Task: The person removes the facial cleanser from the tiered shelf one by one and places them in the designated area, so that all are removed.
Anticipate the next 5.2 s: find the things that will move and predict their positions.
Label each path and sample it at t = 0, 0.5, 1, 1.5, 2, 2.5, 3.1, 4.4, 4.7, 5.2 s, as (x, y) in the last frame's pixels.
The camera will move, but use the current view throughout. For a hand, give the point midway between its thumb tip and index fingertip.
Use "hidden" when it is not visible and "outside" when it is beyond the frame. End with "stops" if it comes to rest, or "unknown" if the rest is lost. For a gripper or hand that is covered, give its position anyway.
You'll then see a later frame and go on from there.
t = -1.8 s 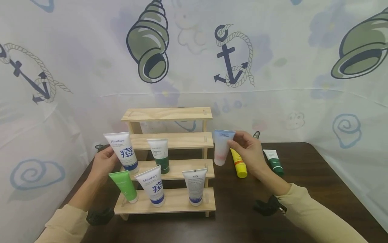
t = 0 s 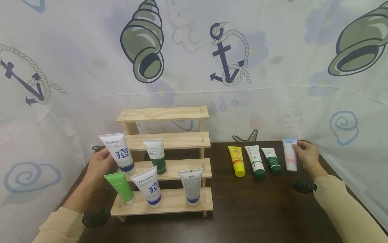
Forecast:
right hand: (290, 144) (287, 147) (286, 148) (284, 149) (285, 151) (288, 153) (277, 128) (165, 139) (160, 139) (154, 143)

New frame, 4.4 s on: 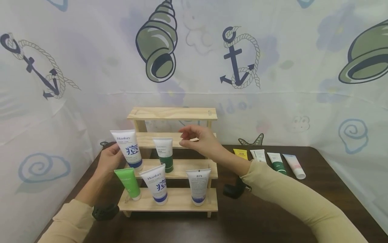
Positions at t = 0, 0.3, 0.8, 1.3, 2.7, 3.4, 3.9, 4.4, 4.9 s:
white and dark green tube: (165, 155) (165, 155) (165, 154) (166, 154) (245, 156) (248, 195) (249, 197) (251, 197) (253, 198)
right hand: (175, 137) (169, 137) (164, 141) (165, 143) (243, 144) (244, 180) (244, 183) stops

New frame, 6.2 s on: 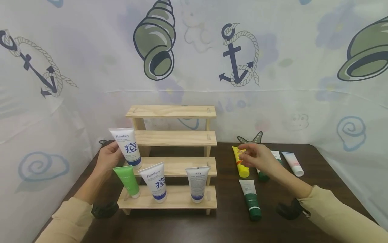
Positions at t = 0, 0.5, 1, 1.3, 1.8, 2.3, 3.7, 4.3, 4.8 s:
white and blue Hankey tube: (127, 146) (127, 146) (127, 146) (127, 146) (128, 146) (129, 146) (227, 121) (268, 174) (275, 205)
right hand: (233, 154) (179, 134) (138, 133) (129, 134) (126, 136) (128, 137) (229, 115) (268, 159) (269, 187)

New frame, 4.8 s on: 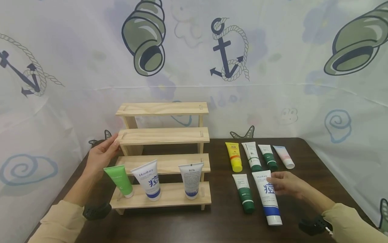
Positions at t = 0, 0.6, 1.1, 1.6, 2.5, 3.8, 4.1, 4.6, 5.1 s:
white and blue Hankey tube: (267, 196) (265, 197) (266, 197) (267, 197) (262, 212) stops
right hand: (261, 179) (258, 182) (259, 183) (261, 182) (258, 164) (195, 169) (191, 171) (187, 173) (193, 169)

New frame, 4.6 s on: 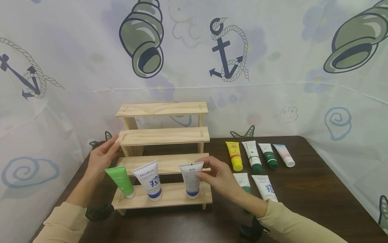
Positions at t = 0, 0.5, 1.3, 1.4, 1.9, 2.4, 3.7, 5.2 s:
white and blue tube with small print: (192, 180) (196, 177) (261, 162) (269, 164) (289, 186) (287, 193) (288, 194) (295, 195)
right hand: (191, 170) (197, 165) (260, 146) (267, 147) (280, 167) (280, 174) (280, 175) (234, 152)

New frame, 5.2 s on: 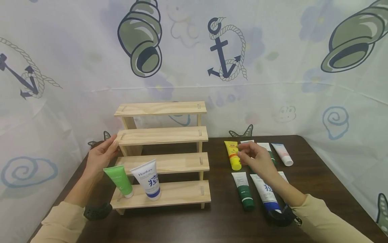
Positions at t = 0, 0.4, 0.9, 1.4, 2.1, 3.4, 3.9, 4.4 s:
white and blue Hankey tube: (148, 180) (148, 180) (148, 180) (148, 180) (148, 179) (221, 169) (276, 163) (303, 177)
right hand: (232, 152) (191, 159) (161, 164) (149, 166) (147, 169) (221, 152) (274, 146) (296, 160)

